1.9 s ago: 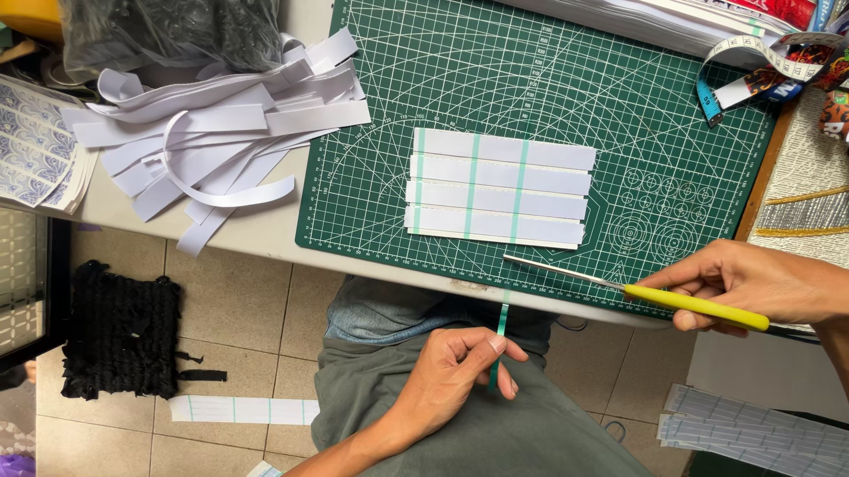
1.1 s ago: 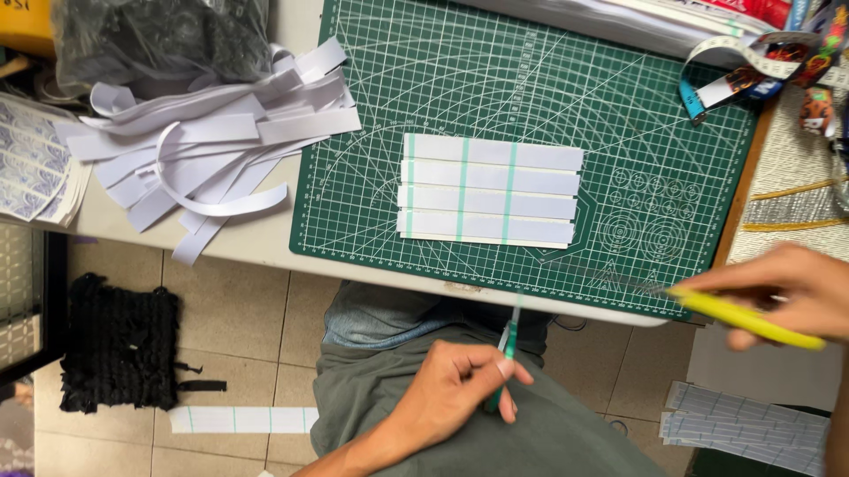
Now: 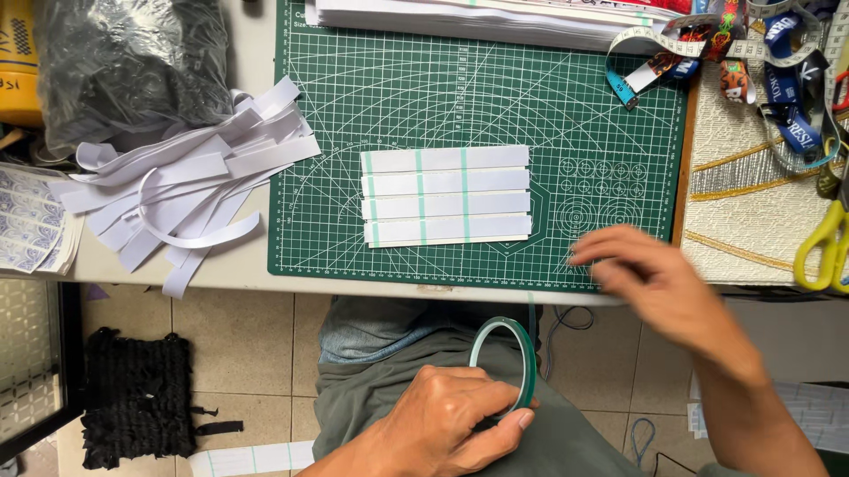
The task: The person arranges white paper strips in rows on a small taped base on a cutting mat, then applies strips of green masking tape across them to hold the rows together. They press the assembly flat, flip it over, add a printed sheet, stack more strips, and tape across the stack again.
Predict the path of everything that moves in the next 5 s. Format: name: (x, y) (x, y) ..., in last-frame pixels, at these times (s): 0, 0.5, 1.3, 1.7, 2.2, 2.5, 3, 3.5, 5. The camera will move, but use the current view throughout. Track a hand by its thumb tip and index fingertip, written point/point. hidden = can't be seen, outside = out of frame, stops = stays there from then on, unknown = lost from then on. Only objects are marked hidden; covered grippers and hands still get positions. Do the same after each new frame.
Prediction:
roll of green tape: (503, 367) (505, 367) (525, 356) (527, 354) (528, 354) (533, 356) stops
left hand: (527, 421)/(515, 413) (529, 418)/(518, 411) (541, 402)/(551, 385) (536, 386)/(546, 389) (537, 355)/(550, 371) (540, 350)/(555, 367) stops
right hand: (598, 270)/(579, 263) (542, 301)/(538, 304) (571, 182)/(569, 178) (538, 154)/(541, 148) (522, 144)/(529, 139) (520, 147)/(528, 141) (522, 147)/(531, 141) (522, 149)/(533, 140) (524, 156)/(533, 136)

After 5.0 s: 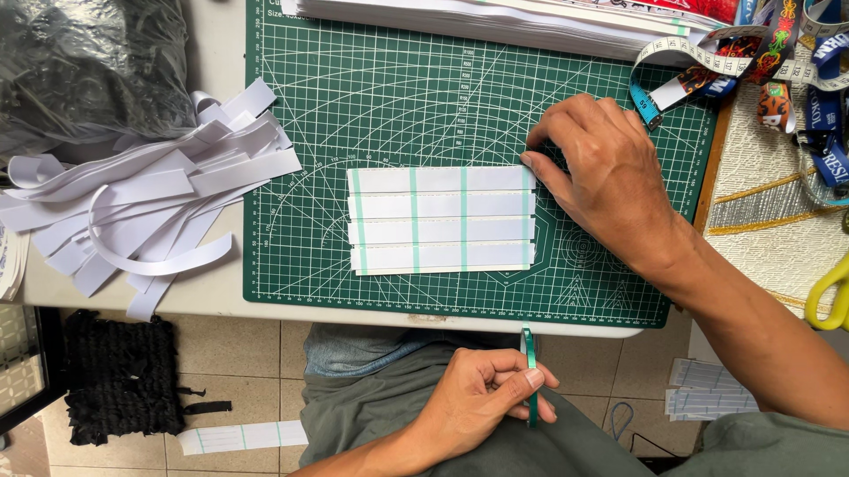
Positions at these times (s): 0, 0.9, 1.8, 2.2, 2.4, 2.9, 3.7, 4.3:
right hand: (527, 164)/(539, 143) (568, 206)/(530, 194) (578, 230)/(530, 220) (575, 225)/(530, 222) (580, 223)/(527, 223) (579, 244)/(531, 244) (577, 249)/(526, 248) (573, 275)/(525, 268)

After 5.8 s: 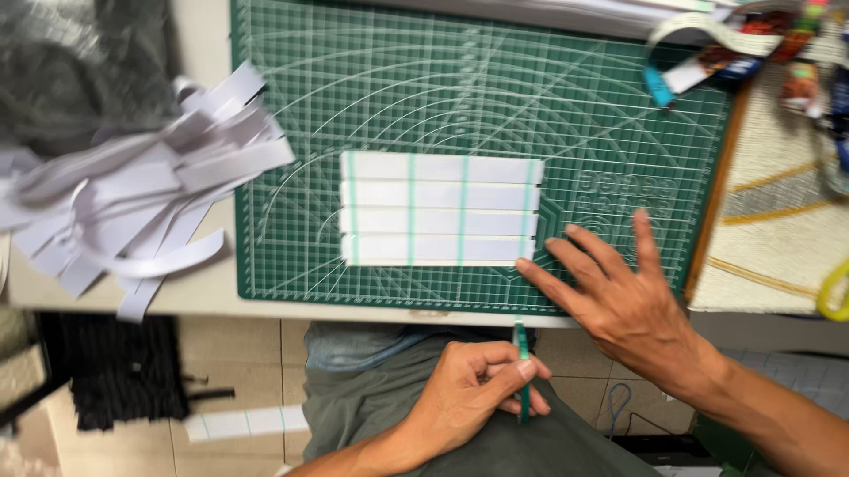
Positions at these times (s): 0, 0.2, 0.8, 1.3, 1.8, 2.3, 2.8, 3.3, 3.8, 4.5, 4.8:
yellow-handled scissors: (838, 281) (838, 281) outside (764, 381) (655, 328) (646, 322) (832, 256) outside outside stops
roll of green tape: (523, 371) (498, 359) (510, 366) (518, 372) (523, 376) (521, 376) (497, 403) (328, 155) (320, 1) (319, 16) (319, 16)
left hand: (531, 364)/(544, 377) (498, 355)/(512, 367) (509, 357)/(524, 370) (527, 362)/(542, 378) (535, 372)/(552, 385) (534, 372)/(548, 385) (511, 441)/(511, 444) (342, 199)/(328, 196) (338, 16)/(337, 12) (345, 136)/(337, 102) (352, 133)/(342, 86)
right hand: (570, 281)/(516, 265) (576, 272)/(527, 251) (789, 286)/(832, 257) (735, 418)/(704, 352) (701, 369)/(656, 341) (682, 361)/(654, 329) (744, 351)/(725, 306) (766, 253)/(794, 242) (562, 180)/(573, 149) (532, 143)/(561, 120) (528, 150)/(558, 119)

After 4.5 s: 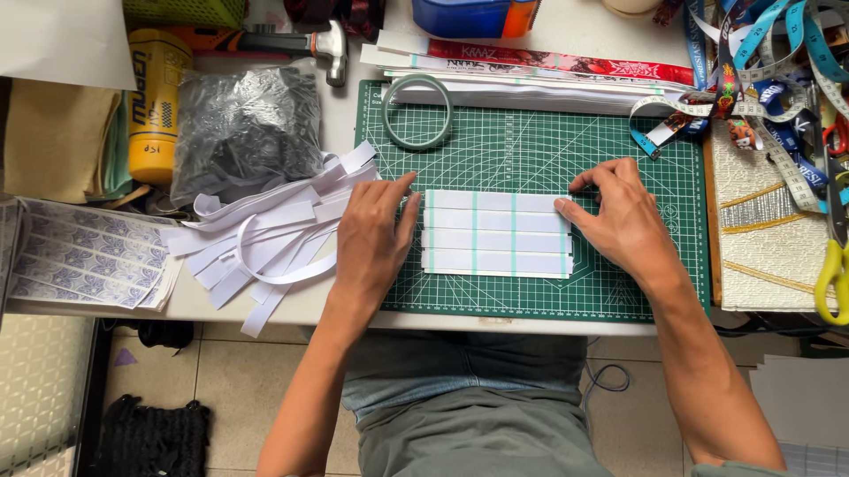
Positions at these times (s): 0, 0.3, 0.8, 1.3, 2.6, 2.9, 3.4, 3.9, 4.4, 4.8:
paper sheet with taped white strips: (497, 235) (497, 235) (496, 233) (498, 230) (542, 147) (507, 228) (503, 246) stops
left hand: (418, 197)/(413, 174) (421, 198)/(415, 165) (431, 195)/(423, 161) (455, 193)/(457, 147) (467, 145)/(490, 96) (449, 258)/(483, 234) (488, 277)/(496, 242) (533, 269)/(562, 237) (535, 271)/(566, 245) (542, 268)/(571, 248)
right hand: (557, 205)/(577, 189) (555, 212)/(575, 189) (558, 210)/(568, 205) (559, 204)/(570, 177) (608, 158)/(630, 126) (568, 278)/(565, 271) (593, 263)/(588, 246) (580, 237)/(571, 211) (588, 236)/(579, 217) (595, 231)/(584, 218)

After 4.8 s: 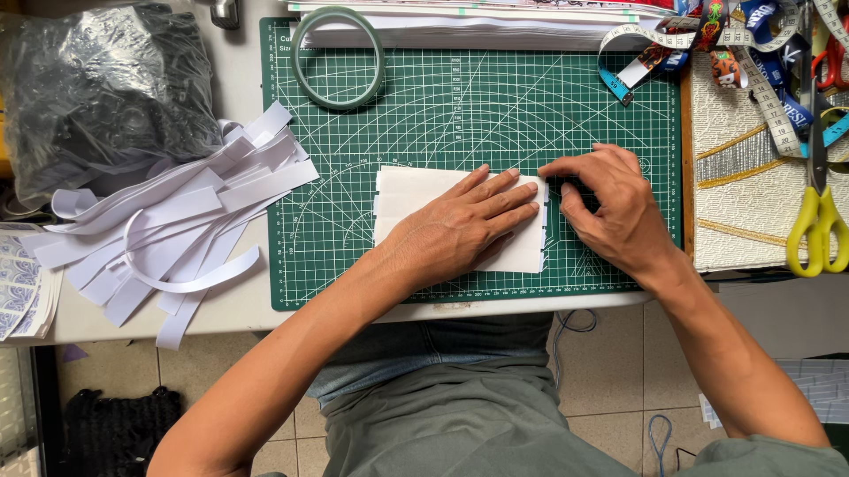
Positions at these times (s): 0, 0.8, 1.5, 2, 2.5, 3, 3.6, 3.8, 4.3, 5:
left hand: (505, 231)/(536, 208) (510, 238)/(537, 209) (507, 254)/(532, 209) (505, 268)/(509, 256) (502, 279)/(519, 265) (501, 281)/(520, 268) (502, 267)/(515, 257) (503, 255)/(520, 248) (504, 259)/(527, 245) (481, 261)/(493, 245)
right hand: (560, 188)/(549, 174) (568, 212)/(542, 187) (558, 309)/(539, 283) (541, 306)/(543, 285) (541, 275)/(544, 266) (542, 264)/(550, 250) (547, 300)/(541, 274) (541, 295)/(540, 268) (496, 315)/(488, 292) (498, 272)/(503, 264)

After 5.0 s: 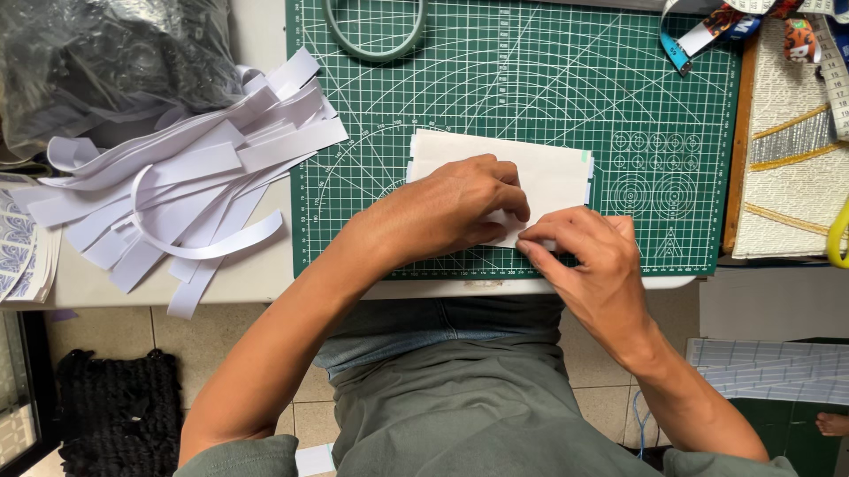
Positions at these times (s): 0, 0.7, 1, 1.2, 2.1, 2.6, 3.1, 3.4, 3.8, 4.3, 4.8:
left hand: (506, 237)/(519, 221) (488, 245)/(501, 232) (490, 275)/(495, 245) (509, 311)/(499, 241) (514, 285)/(501, 232) (508, 207)/(515, 165) (511, 209)/(518, 164) (511, 211)/(517, 166) (510, 211)/(519, 165) (511, 210)/(517, 165) (500, 216)/(509, 175)
right hand: (521, 249)/(527, 240) (517, 241)/(523, 233) (514, 242)/(518, 235) (513, 239)/(519, 235) (540, 227)/(528, 205) (541, 170)/(524, 134) (540, 162)/(527, 142) (548, 148)/(531, 122) (537, 151)/(525, 111) (536, 149)/(519, 118) (544, 186)/(522, 149)

